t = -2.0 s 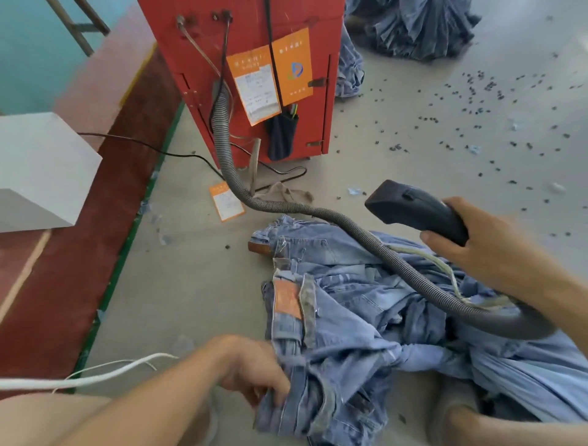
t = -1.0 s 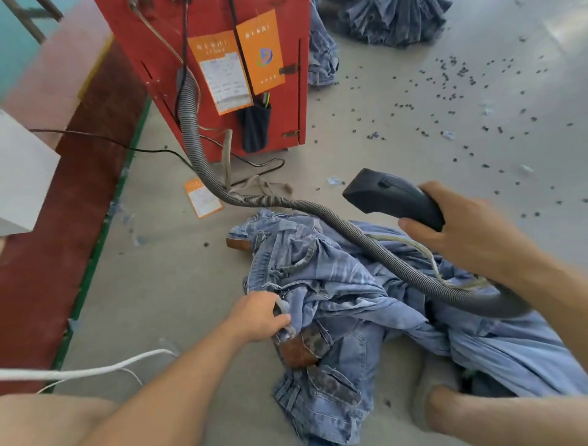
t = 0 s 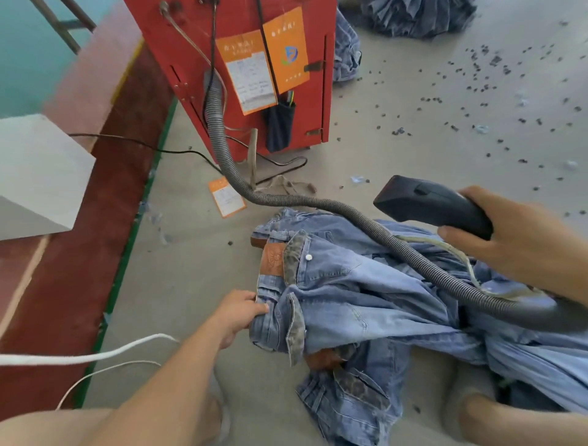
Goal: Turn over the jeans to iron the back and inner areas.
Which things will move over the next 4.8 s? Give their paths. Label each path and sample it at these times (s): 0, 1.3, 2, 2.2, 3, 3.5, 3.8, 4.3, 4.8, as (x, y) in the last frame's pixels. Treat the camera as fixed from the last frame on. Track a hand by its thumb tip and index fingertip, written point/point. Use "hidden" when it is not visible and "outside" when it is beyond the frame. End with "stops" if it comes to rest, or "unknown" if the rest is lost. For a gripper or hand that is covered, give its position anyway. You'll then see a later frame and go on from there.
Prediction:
black handheld tool with grey hose: (432, 206) (366, 289) (365, 237) (345, 264) (409, 286) (381, 273) (373, 267) (365, 251) (416, 264)
light blue jeans with camouflage pocket flaps: (345, 299) (344, 304) (355, 297) (360, 305) (347, 297) (352, 299) (361, 293) (369, 288) (363, 284)
left hand: (266, 312)/(269, 308) (290, 266)/(301, 266) (302, 260)/(317, 259) (307, 260)/(320, 262) (284, 266)/(301, 268) (282, 254)/(299, 251) (289, 241)/(299, 232) (287, 240)/(301, 235) (324, 249)/(285, 202)
right hand: (448, 226)/(451, 206) (381, 312)/(371, 285) (375, 255)/(384, 250) (355, 279)/(357, 271) (425, 300)/(414, 281) (401, 296)/(382, 265) (391, 292)/(381, 265) (381, 271)/(376, 252) (435, 284)/(418, 256)

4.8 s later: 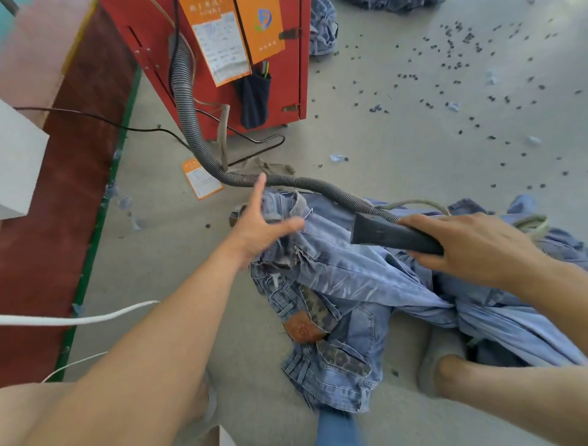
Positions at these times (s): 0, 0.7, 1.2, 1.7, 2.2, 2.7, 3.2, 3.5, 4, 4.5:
black handheld tool with grey hose: (395, 235) (385, 248) (406, 239) (360, 235) (364, 196) (393, 176) (370, 226) (381, 184) (400, 173) (388, 196)
light blue jeans with camouflage pocket flaps: (345, 257) (343, 256) (347, 260) (353, 265) (349, 258) (351, 255) (349, 263) (345, 255) (350, 272) (339, 280)
left hand: (305, 224)/(263, 178) (304, 199)/(302, 203) (319, 258)/(295, 226) (299, 224)/(299, 210) (293, 204)/(314, 210) (299, 205)/(318, 212) (279, 202)/(292, 196) (277, 198)/(293, 197) (260, 221)/(300, 236) (244, 244)/(286, 255)
right hand: (413, 252)/(397, 226) (397, 262)/(383, 237) (423, 256)/(407, 230) (377, 256)/(362, 228) (374, 225)/(374, 203) (401, 199)/(408, 191) (381, 248)/(379, 231) (393, 211)/(396, 198) (411, 201)/(411, 180) (401, 227)/(396, 206)

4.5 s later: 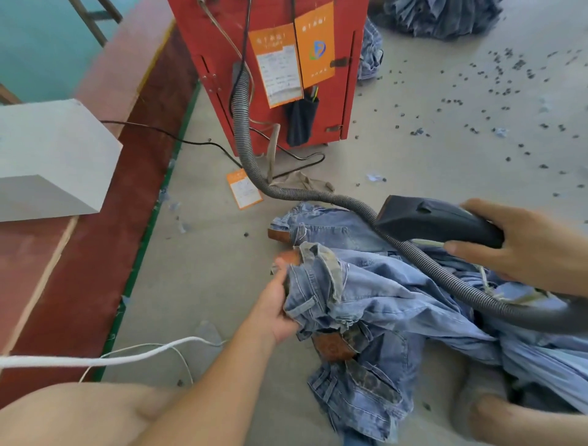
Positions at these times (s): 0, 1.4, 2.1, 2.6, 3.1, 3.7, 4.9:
black handheld tool with grey hose: (437, 221) (410, 231) (393, 214) (413, 214) (425, 187) (426, 213) (411, 207)
left hand: (286, 255)/(325, 269) (300, 216)/(364, 240) (288, 219)/(358, 234) (287, 222)/(355, 240) (287, 233)/(347, 252) (314, 261)/(331, 246) (338, 277)/(354, 261)
right hand: (451, 252)/(445, 231) (420, 261)/(417, 236) (404, 246)/(407, 224) (420, 242)/(424, 233) (434, 213)/(443, 204) (429, 239)/(439, 230) (415, 226)/(424, 229)

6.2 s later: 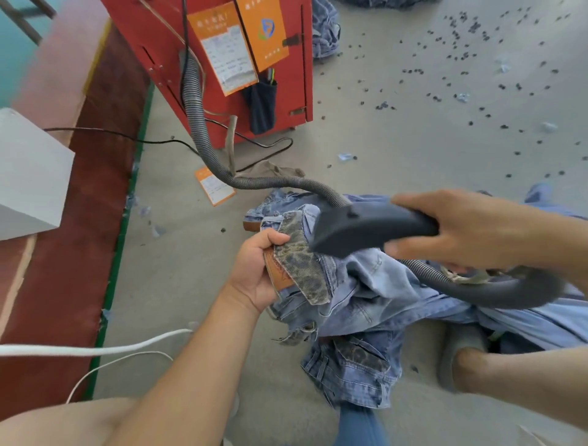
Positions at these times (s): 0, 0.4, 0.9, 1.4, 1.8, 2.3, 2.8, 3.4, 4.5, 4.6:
black handheld tool with grey hose: (372, 227) (371, 213) (409, 234) (397, 203) (389, 159) (389, 212) (386, 234) (376, 240) (371, 272) (386, 236)
light blue jeans with camouflage pocket flaps: (354, 287) (354, 286) (347, 287) (348, 292) (345, 287) (364, 294) (358, 283) (352, 283) (345, 287) (350, 281)
left hand: (291, 239)/(310, 230) (291, 244)/(316, 235) (271, 264)/(297, 254) (272, 281)/(294, 266) (266, 243)/(286, 244) (321, 238)/(317, 239) (281, 203)/(308, 207) (260, 205)/(284, 211) (261, 198)/(291, 202) (263, 199)/(294, 203)
right hand: (385, 246)/(392, 239) (383, 231)/(391, 227) (425, 246)/(414, 229) (408, 221)/(414, 212) (399, 187)/(409, 175) (404, 237)/(393, 213) (397, 252)/(396, 242) (392, 263)/(383, 238) (396, 284)/(366, 238) (416, 261)/(386, 215)

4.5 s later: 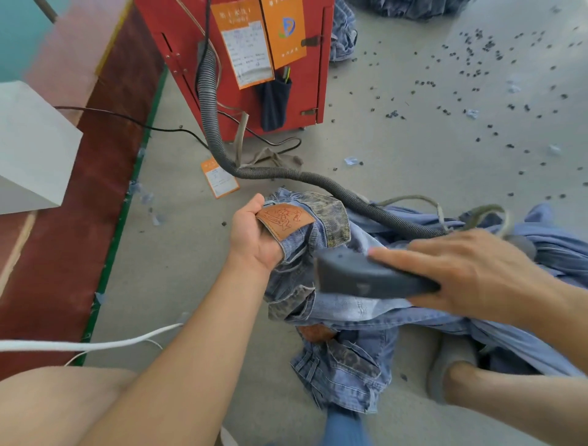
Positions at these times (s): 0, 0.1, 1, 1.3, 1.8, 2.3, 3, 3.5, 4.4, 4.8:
black handheld tool with grey hose: (375, 276) (392, 242) (386, 194) (412, 197) (396, 220) (382, 223) (394, 195) (386, 231) (389, 220) (415, 197)
light blue jeans with camouflage pocket flaps: (345, 290) (350, 284) (369, 290) (361, 288) (370, 292) (366, 296) (368, 289) (375, 294) (364, 283) (359, 280)
left hand: (269, 194)/(297, 201) (270, 195)/(300, 202) (319, 259)/(333, 247) (301, 251)/(301, 252) (325, 261)/(342, 237) (323, 268)/(336, 271) (315, 266)/(317, 277) (328, 285)/(335, 292) (298, 209)/(325, 211) (285, 194)/(320, 192)
right hand: (398, 289)/(372, 242) (419, 269)/(393, 221) (391, 227)/(398, 211) (418, 230)/(419, 205) (412, 249)/(395, 219) (394, 245)/(395, 236) (403, 217)/(409, 214) (393, 249)/(404, 244) (399, 246)/(397, 233) (421, 224)/(423, 208)

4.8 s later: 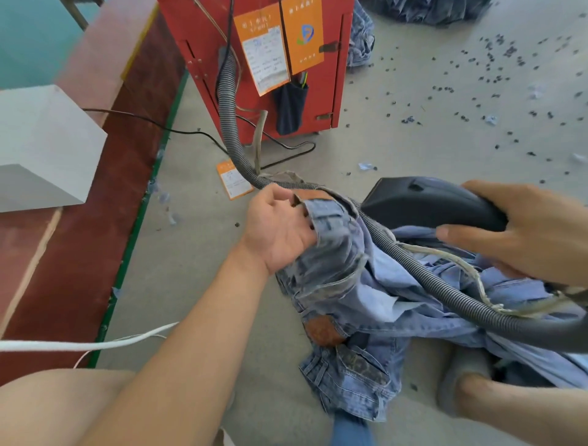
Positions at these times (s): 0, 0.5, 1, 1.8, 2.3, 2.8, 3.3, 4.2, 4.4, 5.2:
black handheld tool with grey hose: (432, 203) (441, 214) (469, 195) (451, 244) (374, 245) (437, 273) (489, 157) (402, 206) (460, 176) (395, 217)
light blue jeans with camouflage pocket flaps: (372, 285) (362, 282) (364, 260) (363, 263) (354, 270) (359, 265) (371, 256) (387, 267) (375, 258) (379, 265)
left hand: (300, 197)/(334, 196) (288, 289)/(291, 284) (301, 252)/(289, 225) (295, 211)/(310, 218) (299, 220)/(307, 213) (295, 209)/(307, 212) (331, 201)/(352, 207) (344, 182)/(380, 193) (344, 220)/(354, 213) (333, 191)/(385, 188)
right hand: (437, 231)/(439, 215) (450, 242)/(455, 230) (477, 227)/(480, 215) (460, 266)/(458, 254) (384, 262)/(384, 249) (450, 283)/(444, 270) (486, 190)/(503, 177) (410, 236)/(410, 215) (475, 211)/(465, 186) (407, 243)/(405, 227)

